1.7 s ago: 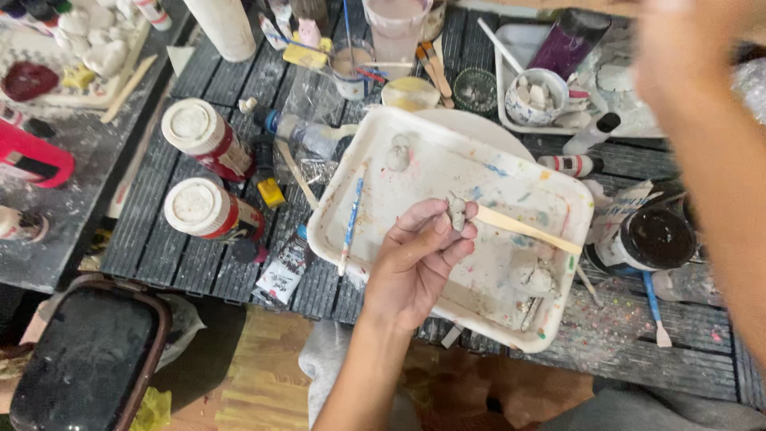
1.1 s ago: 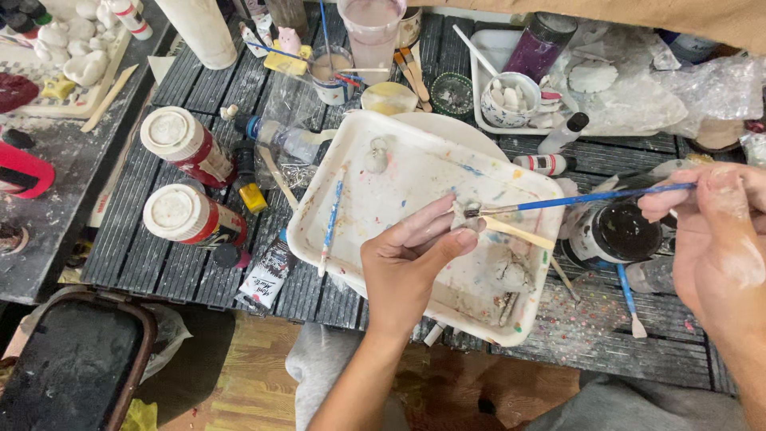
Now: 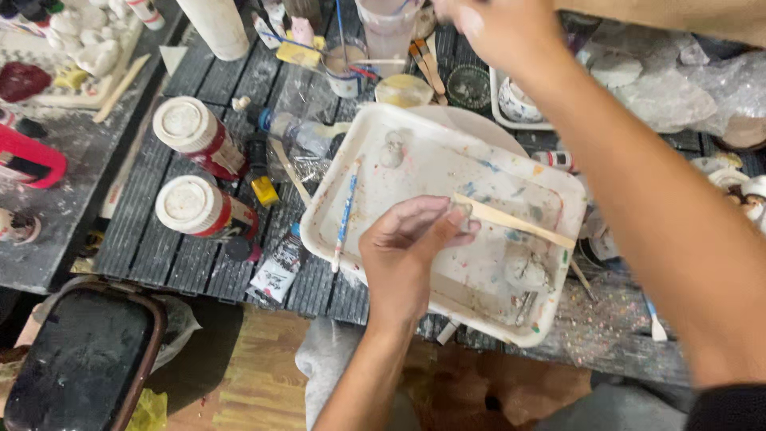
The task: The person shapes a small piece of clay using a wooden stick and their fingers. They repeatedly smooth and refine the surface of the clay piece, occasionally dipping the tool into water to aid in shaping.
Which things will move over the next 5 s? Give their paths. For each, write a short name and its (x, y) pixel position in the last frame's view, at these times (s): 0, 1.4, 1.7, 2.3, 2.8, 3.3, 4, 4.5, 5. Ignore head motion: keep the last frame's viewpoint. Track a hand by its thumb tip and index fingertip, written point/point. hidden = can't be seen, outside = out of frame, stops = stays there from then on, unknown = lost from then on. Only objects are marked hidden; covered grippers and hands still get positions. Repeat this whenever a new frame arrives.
small gray clay piece: (461, 213) (532, 273) (528, 278) (537, 287) (549, 308) (549, 315) (549, 333) (545, 320) (544, 290)
wooden sculpting knife: (517, 223) (625, 312) (637, 313) (723, 371) (686, 335) (675, 331) (675, 348) (670, 357) (672, 383)
left hand: (452, 215)/(449, 200) (511, 277)/(519, 256) (504, 275)/(512, 254) (518, 293)/(525, 263) (533, 322)/(538, 297) (530, 319)/(538, 297) (529, 323)/(547, 305) (530, 309)/(551, 297) (542, 307)/(557, 279)
right hand: (440, 26)/(437, 29) (595, 302)/(595, 281) (610, 312)/(608, 289) (736, 398)/(676, 334) (667, 338)/(643, 320) (674, 335)/(643, 319) (675, 367)/(647, 337) (647, 364)/(639, 340) (627, 367)/(632, 338)

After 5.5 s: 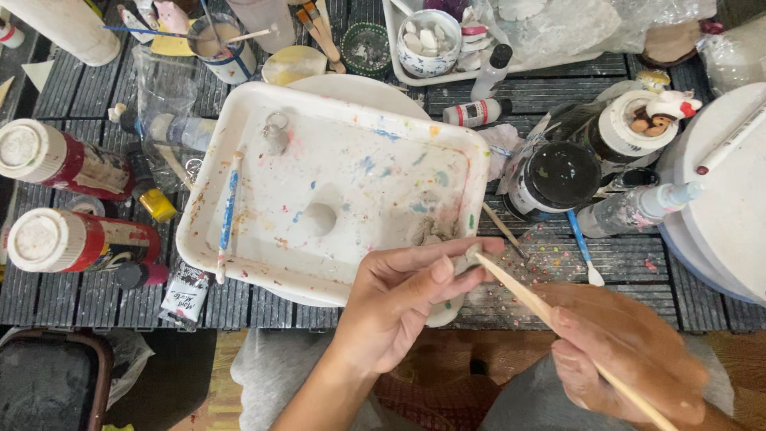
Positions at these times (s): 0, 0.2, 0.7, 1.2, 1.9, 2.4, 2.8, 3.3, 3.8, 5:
small gray clay piece: (468, 257) (470, 257) (469, 271) (470, 280) (479, 283) (477, 280) (476, 285) (472, 286) (476, 293) (475, 301)
wooden sculpting knife: (579, 342) (564, 348) (574, 350) (577, 351) (622, 334) (630, 342) (602, 331) (612, 328) (604, 314) (597, 308)
left hand: (446, 265)/(473, 242) (441, 263)/(473, 244) (443, 281)/(456, 265) (442, 278)/(467, 277) (446, 276)/(476, 276) (452, 293)/(468, 270) (460, 304)/(462, 276) (449, 285)/(460, 273) (459, 290)/(474, 277) (462, 301)/(468, 277)
right hand: (542, 329)/(551, 304) (531, 344)/(542, 313) (536, 353)/(545, 323) (554, 356)/(551, 320) (606, 324)/(588, 297) (664, 348)/(598, 322) (599, 330)/(584, 302) (607, 329)/(589, 301) (611, 324)/(582, 292) (603, 318)/(579, 293)

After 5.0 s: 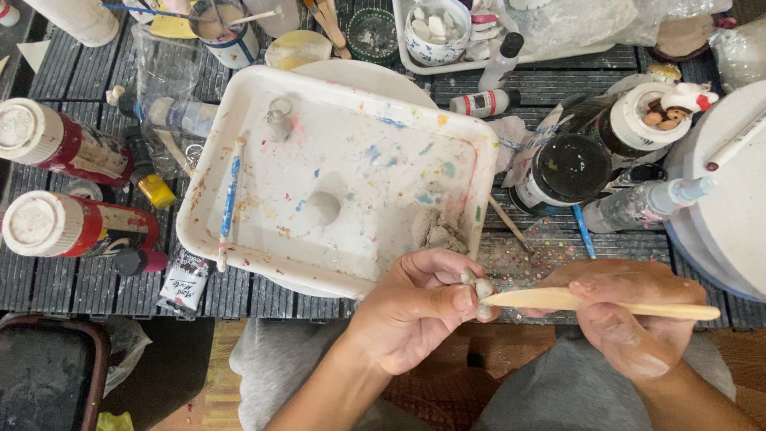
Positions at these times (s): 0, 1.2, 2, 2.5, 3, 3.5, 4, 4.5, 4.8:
small gray clay piece: (479, 295) (470, 249) (501, 318) (500, 315) (485, 277) (484, 289) (471, 283) (457, 255) (468, 245)
wooden sculpting knife: (601, 304) (615, 249) (581, 263) (593, 267) (609, 290) (605, 299) (588, 291) (578, 279) (616, 272)
left hand: (465, 294)/(472, 270) (466, 262)/(453, 212) (486, 327)/(496, 295) (483, 315)/(486, 287) (465, 282)/(474, 259) (468, 292)/(474, 260) (453, 281)/(461, 259) (449, 258)/(466, 232) (443, 238)/(475, 239)
right hand: (607, 314)/(583, 288) (626, 248)/(594, 236) (608, 253)/(566, 251) (613, 262)/(574, 258) (613, 298)/(589, 278) (606, 315)/(582, 297) (580, 304)/(563, 284) (552, 279)/(548, 253) (607, 276)/(594, 247)

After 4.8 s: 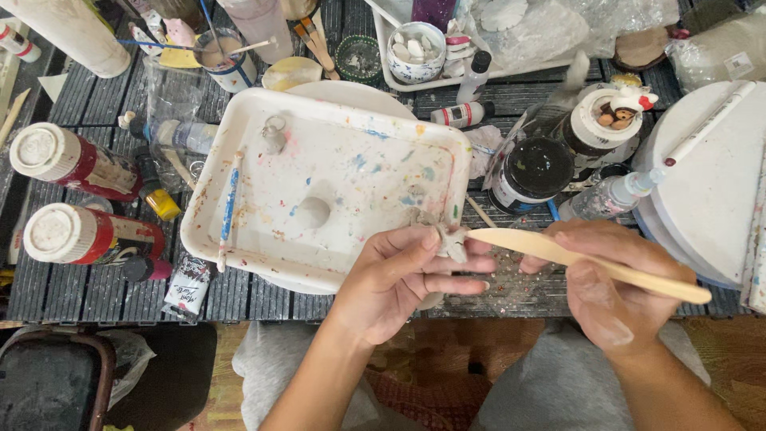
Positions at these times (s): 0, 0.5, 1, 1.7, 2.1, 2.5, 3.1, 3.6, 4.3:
small gray clay piece: (451, 243) (455, 258) (454, 269) (453, 288) (452, 292) (448, 282) (461, 250) (484, 267) (484, 280)
wooden sculpting knife: (588, 261) (576, 260) (567, 277) (572, 283) (566, 289) (556, 275) (641, 230) (583, 309) (585, 312)
left hand: (427, 237)/(458, 238) (441, 247)/(465, 227) (443, 268)/(461, 237) (439, 291)/(450, 255) (441, 297)/(458, 253) (438, 290)/(447, 250) (439, 259)/(446, 235) (456, 263)/(469, 246) (467, 279)/(474, 261)
right hand: (579, 265)/(566, 240) (565, 265)/(553, 252) (554, 287)/(543, 270) (578, 295)/(554, 272) (564, 300)/(547, 286) (553, 284)/(537, 268) (592, 235)/(554, 247) (498, 283)/(512, 253) (500, 289)/(510, 268)

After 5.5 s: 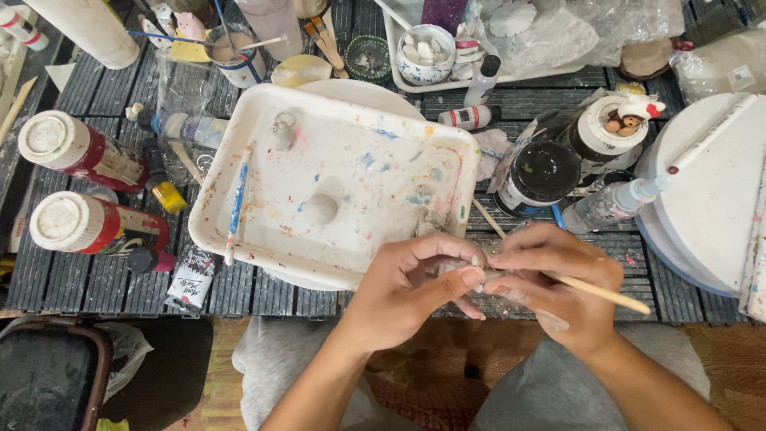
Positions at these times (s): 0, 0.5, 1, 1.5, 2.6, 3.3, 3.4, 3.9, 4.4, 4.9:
wooden sculpting knife: (569, 281) (580, 284) (582, 286) (592, 302) (595, 306) (591, 314) (588, 315) (590, 308) (587, 282) (584, 288)
left hand: (472, 275)/(482, 264) (470, 281)/(483, 268) (465, 288)/(475, 256) (481, 291)/(488, 265) (476, 296)/(480, 260) (469, 283)/(474, 260) (469, 280)/(475, 258) (468, 283)/(475, 265) (469, 279)/(475, 244) (480, 279)/(478, 259)
right hand: (494, 283)/(501, 259) (503, 287)/(509, 265) (506, 297)/(503, 274) (506, 300)/(515, 275) (506, 305)/(513, 281) (505, 295)/(513, 276) (502, 297)/(511, 269) (505, 299)/(509, 278) (508, 277)/(514, 258) (507, 284)/(512, 263)

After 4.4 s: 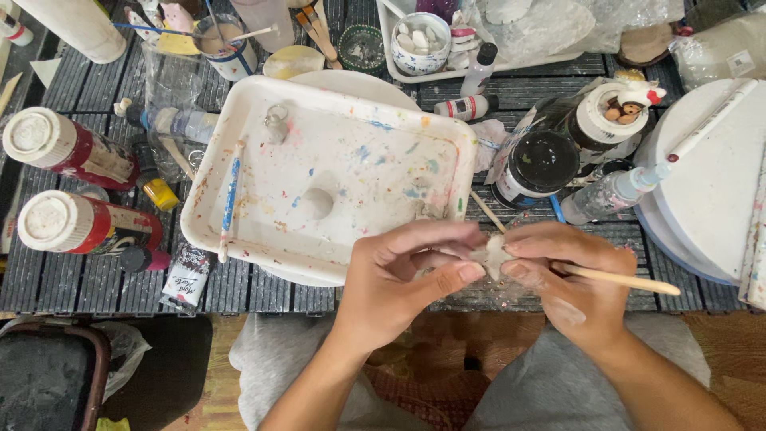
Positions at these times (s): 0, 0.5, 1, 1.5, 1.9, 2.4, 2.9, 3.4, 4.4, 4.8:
small gray clay piece: (493, 256) (492, 259) (493, 256) (491, 279) (489, 269) (474, 260) (479, 259) (476, 253) (477, 279) (477, 272)
wooden sculpting knife: (586, 273) (584, 279) (580, 254) (575, 280) (572, 264) (598, 272) (598, 277) (581, 279) (566, 272) (563, 271)
left hand: (467, 272)/(473, 237) (479, 273)/(476, 252) (474, 278)/(477, 245) (478, 289)/(471, 275) (468, 281)/(468, 264) (468, 272)/(463, 244) (471, 275)/(464, 252) (465, 269)/(465, 239) (459, 266)/(475, 261) (459, 260)/(473, 252)
right hand: (507, 269)/(513, 250) (506, 277)/(511, 255) (520, 265)/(512, 243) (518, 290)/(512, 269) (516, 276)/(506, 259) (505, 271)/(511, 240) (505, 268)/(516, 245) (493, 264)/(499, 247) (497, 283)/(495, 261) (493, 272)/(494, 253)

